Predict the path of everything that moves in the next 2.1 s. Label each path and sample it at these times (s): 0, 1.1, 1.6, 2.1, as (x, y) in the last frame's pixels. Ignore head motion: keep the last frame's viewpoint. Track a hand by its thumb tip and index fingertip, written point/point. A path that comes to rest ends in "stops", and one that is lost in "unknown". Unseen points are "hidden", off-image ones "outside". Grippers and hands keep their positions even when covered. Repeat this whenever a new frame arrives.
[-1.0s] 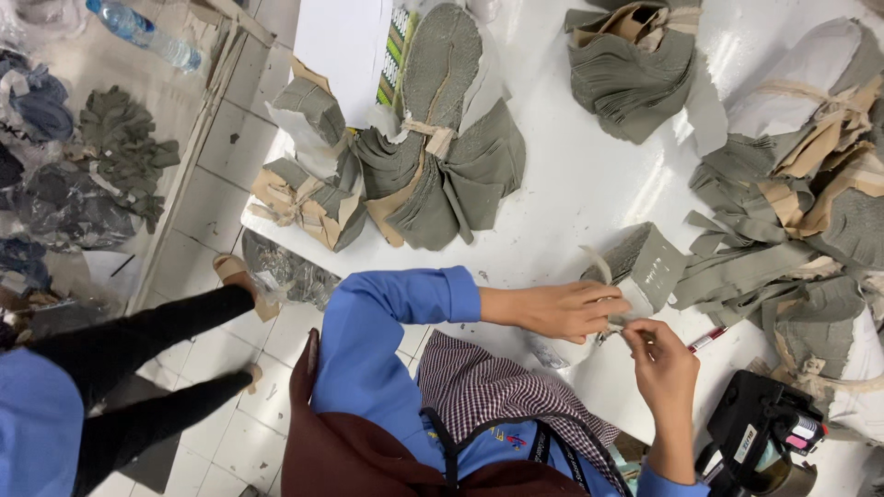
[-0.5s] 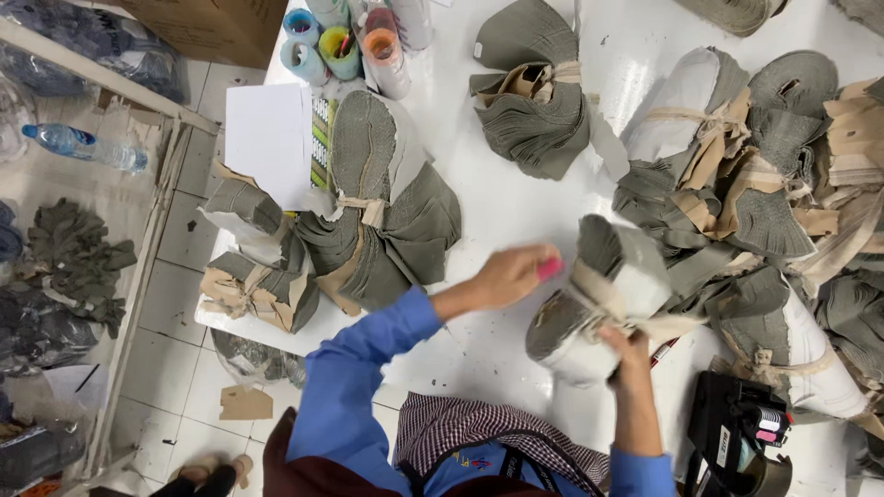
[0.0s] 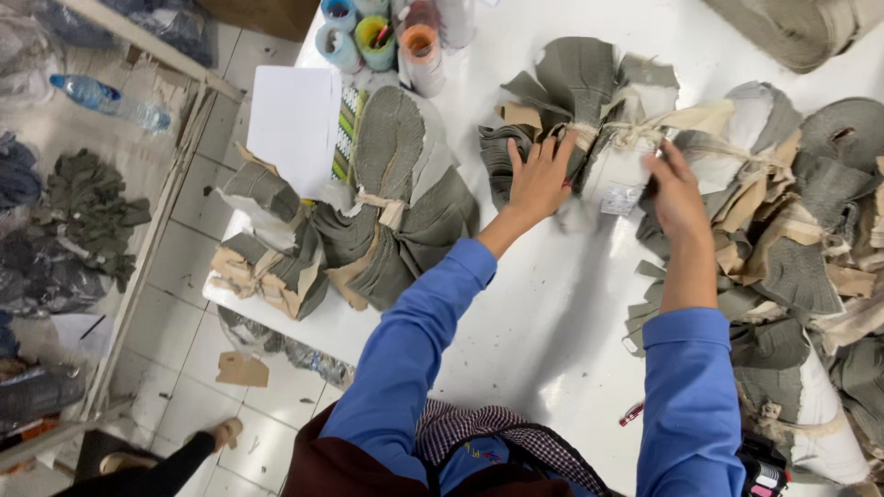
small tied grey fabric bundle with white paper and label: (628, 145) hidden (618, 190) (618, 190)
fan-shaped tied grey fabric bundle: (552, 117) (537, 171) stops
large tied grey fabric bundle with white paper backing: (391, 204) (601, 330) (715, 364) (573, 335)
left hand: (564, 187)/(573, 131) (618, 400)/(597, 259) (739, 398)/(782, 314) (536, 380)/(572, 425)
right hand: (648, 155)/(667, 143) (599, 450)/(720, 353) (828, 414)/(854, 375) (589, 485)/(587, 432)

